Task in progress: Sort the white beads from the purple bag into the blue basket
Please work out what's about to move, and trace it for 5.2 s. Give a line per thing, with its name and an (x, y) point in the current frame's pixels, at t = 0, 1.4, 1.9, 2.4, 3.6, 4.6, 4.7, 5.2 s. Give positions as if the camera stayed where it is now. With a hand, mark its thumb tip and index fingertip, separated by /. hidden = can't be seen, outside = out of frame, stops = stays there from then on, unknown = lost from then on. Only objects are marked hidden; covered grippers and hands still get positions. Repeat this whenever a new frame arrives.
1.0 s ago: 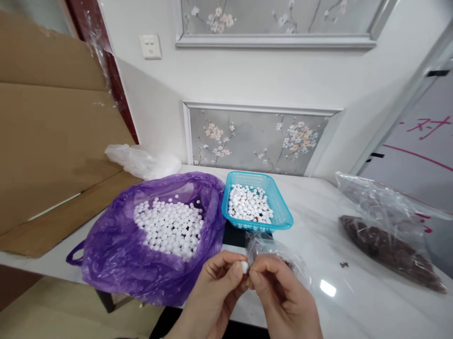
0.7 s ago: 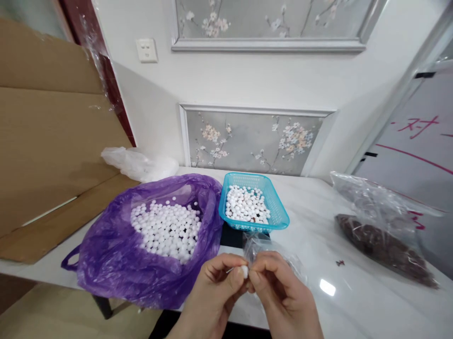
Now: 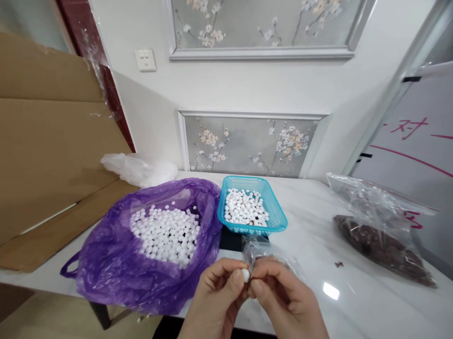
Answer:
white bead: (246, 275) (238, 269) (241, 248) hidden hidden hidden hidden hidden
white bead: hidden hidden hidden hidden (246, 269) (250, 280) (251, 280) (242, 266)
small brown bead cap: hidden hidden hidden hidden (255, 274) hidden hidden (241, 270)
left hand: (248, 272)/(246, 272) (246, 271)/(240, 261) (247, 244)/(244, 234) (209, 216)/(214, 210) (245, 258)/(252, 270) (255, 276)/(254, 281) (255, 277)/(254, 281) (240, 257)/(243, 263)
right hand: (254, 276)/(252, 283) (269, 271)/(255, 266) (262, 280)/(248, 279) (262, 271)/(251, 273) (261, 283)/(257, 291) (256, 283)/(256, 287) (256, 280)/(258, 285) (273, 270)/(264, 273)

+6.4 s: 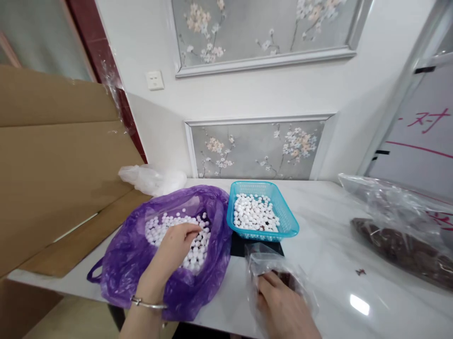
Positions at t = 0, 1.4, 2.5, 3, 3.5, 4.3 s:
white bead: hidden (254, 270) (258, 281) (257, 282) (246, 271) (246, 257)
small brown bead cap: hidden (271, 279) hidden hidden hidden (245, 260)
left hand: (197, 232)/(205, 232) (255, 271)/(253, 263) (265, 287)/(262, 282) (265, 292)/(260, 284) (255, 279)/(248, 264) (251, 269)/(244, 250)
right hand: (265, 291)/(252, 291) (278, 281)/(270, 282) (267, 282)/(264, 297) (263, 277)/(264, 286) (276, 291)/(257, 282) (268, 287)/(255, 288)

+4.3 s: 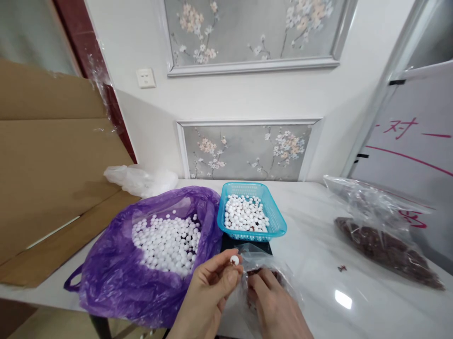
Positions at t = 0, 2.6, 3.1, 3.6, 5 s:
white bead: hidden hidden (218, 264) (252, 282) (250, 284)
left hand: (239, 271)/(233, 252) (174, 247)/(183, 243) (218, 260)/(221, 257) (252, 276)/(255, 279) (255, 285)/(253, 289)

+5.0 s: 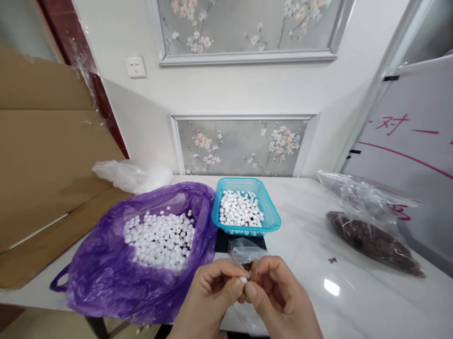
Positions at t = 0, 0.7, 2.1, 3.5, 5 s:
white bead: (243, 281) (232, 278) hidden hidden hidden
left hand: (248, 281)/(247, 284) (241, 292)/(239, 274) (174, 257)/(186, 253) (212, 249)/(212, 243) (171, 257)/(179, 263)
right hand: (249, 278)/(254, 285) (251, 284)/(236, 281) (249, 282)/(235, 285) unknown

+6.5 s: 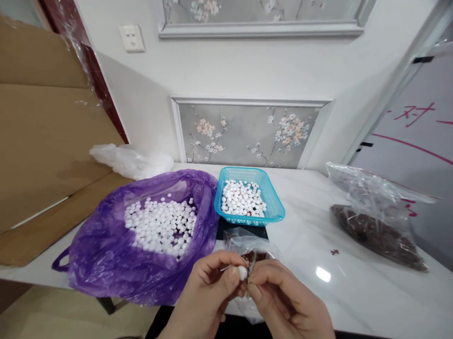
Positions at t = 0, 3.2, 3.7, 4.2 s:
left hand: (243, 269)/(245, 267) (242, 202)/(243, 192) (212, 235)/(219, 228) (170, 231)/(177, 228)

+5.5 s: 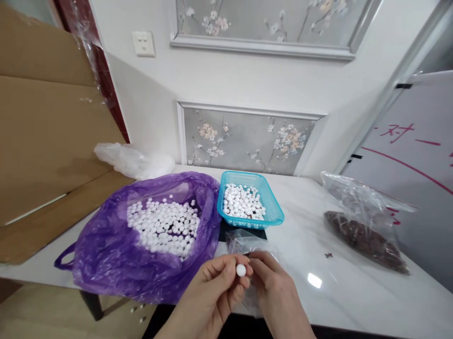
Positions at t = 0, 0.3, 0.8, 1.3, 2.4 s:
white bead: (241, 270) (242, 266) (247, 273) (253, 278) (250, 273)
left hand: (240, 260)/(245, 261) (244, 263)/(244, 260) (246, 265)/(246, 268) (257, 283)/(247, 256) (254, 269)/(252, 264)
right hand: (254, 267)/(240, 268) (265, 271)/(247, 262) (263, 267)/(250, 266) (271, 276)/(262, 275) unknown

